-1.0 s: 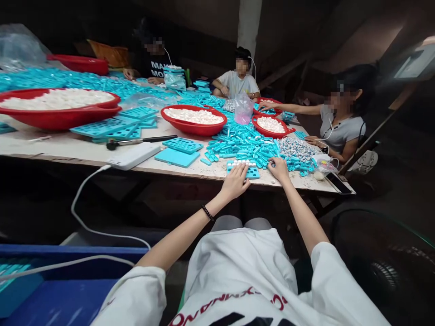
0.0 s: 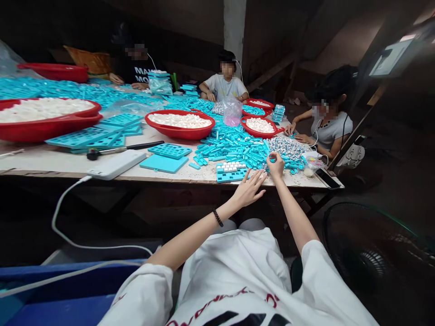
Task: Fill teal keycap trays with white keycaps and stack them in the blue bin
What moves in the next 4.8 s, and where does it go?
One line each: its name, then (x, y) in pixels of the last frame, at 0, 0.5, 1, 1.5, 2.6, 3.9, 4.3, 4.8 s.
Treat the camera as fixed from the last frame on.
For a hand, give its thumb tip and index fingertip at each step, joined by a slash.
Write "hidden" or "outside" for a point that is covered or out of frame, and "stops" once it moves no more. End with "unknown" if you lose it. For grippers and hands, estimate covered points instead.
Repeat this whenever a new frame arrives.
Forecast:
teal keycap tray with white keycaps: (232, 171) (237, 173) (236, 175) (235, 174) (235, 176) (222, 166) stops
left hand: (263, 191)/(266, 177) (232, 172)/(238, 168) (232, 174)/(238, 171) (238, 184)/(240, 169) (237, 173)/(238, 168) (226, 163)/(219, 158) (227, 163)/(221, 156) (229, 164)/(223, 158)
right hand: (269, 158)/(268, 156) (243, 167)/(243, 169) (239, 170)/(239, 171) (240, 170)/(239, 171) (241, 169)/(241, 170) (248, 165)/(248, 165) stops

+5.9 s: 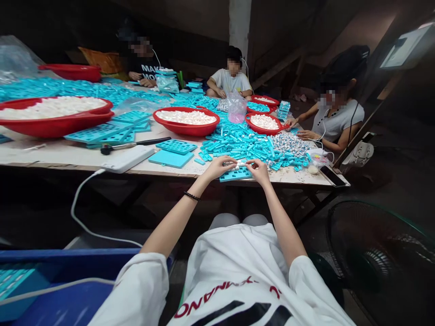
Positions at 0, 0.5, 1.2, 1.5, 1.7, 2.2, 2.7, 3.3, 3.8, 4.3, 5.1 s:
left hand: (238, 165)/(238, 165) (239, 163)/(238, 161) (226, 155)/(230, 157) (227, 156)/(230, 158) (227, 155)/(230, 158) (227, 156)/(230, 158) (227, 156)/(230, 159) (228, 153)/(229, 153) (231, 154)/(231, 152) (227, 153)/(231, 157) (248, 178)/(248, 163)
right hand: (245, 164)/(246, 165) (245, 166)/(245, 167) (246, 168)/(244, 167) (245, 168)/(244, 167) (246, 168)/(244, 167) (265, 156)/(259, 156) (262, 172)/(262, 172) (258, 172)/(257, 170) (255, 167)/(254, 167) (245, 166)/(244, 165) (245, 166)/(243, 167)

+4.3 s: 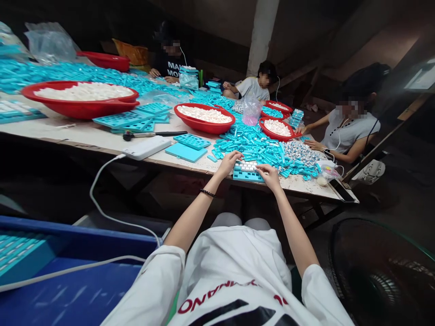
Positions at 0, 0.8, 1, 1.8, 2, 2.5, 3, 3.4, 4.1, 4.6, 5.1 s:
left hand: (240, 154)/(243, 158) (258, 181)/(259, 167) stops

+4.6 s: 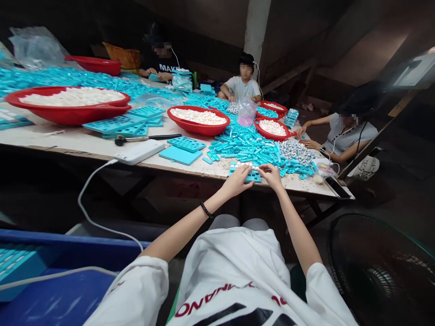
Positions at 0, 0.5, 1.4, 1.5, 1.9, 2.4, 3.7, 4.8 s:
teal keycap tray with white keycaps: (245, 173) (246, 172) (244, 172) (244, 172) (245, 172) (245, 171) (243, 167) (242, 161)
left hand: (253, 182)/(255, 167) (253, 182)/(255, 167) (252, 181)/(254, 169) (251, 182)/(254, 169) (255, 181)/(254, 174) (252, 180)/(252, 174) (242, 171)/(242, 160) (241, 164)/(239, 150)
right hand: (257, 169)/(258, 169) (252, 170)/(252, 170) (255, 176)/(248, 171) (255, 176)/(248, 171) (255, 174)/(248, 170) (253, 173)/(248, 171) (250, 169)/(249, 165) (245, 161)/(248, 163)

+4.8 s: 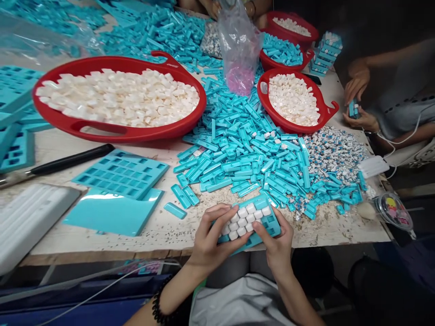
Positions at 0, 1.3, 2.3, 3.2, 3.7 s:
left hand: (245, 225)/(240, 207) (249, 226)/(245, 205) (249, 228)/(245, 208) (249, 234)/(244, 214) (249, 232)/(243, 214)
right hand: (255, 220)/(259, 210) (267, 228)/(257, 221) (268, 230)/(271, 215) (255, 236)/(263, 213) (258, 228)/(262, 216)

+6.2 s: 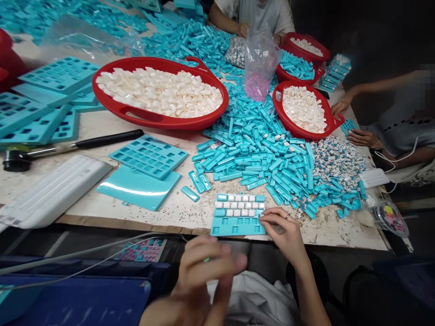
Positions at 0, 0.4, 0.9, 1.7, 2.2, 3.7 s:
left hand: (221, 262)/(225, 261) (201, 221)/(205, 218) (206, 207)/(213, 207) (204, 160)/(203, 156) (230, 176)/(233, 173) (257, 208)/(261, 200)
right hand: (264, 221)/(258, 221) (264, 219)/(259, 213) (266, 223)/(267, 226) (267, 220)/(265, 212) (265, 219)/(259, 211) (265, 218)/(259, 215)

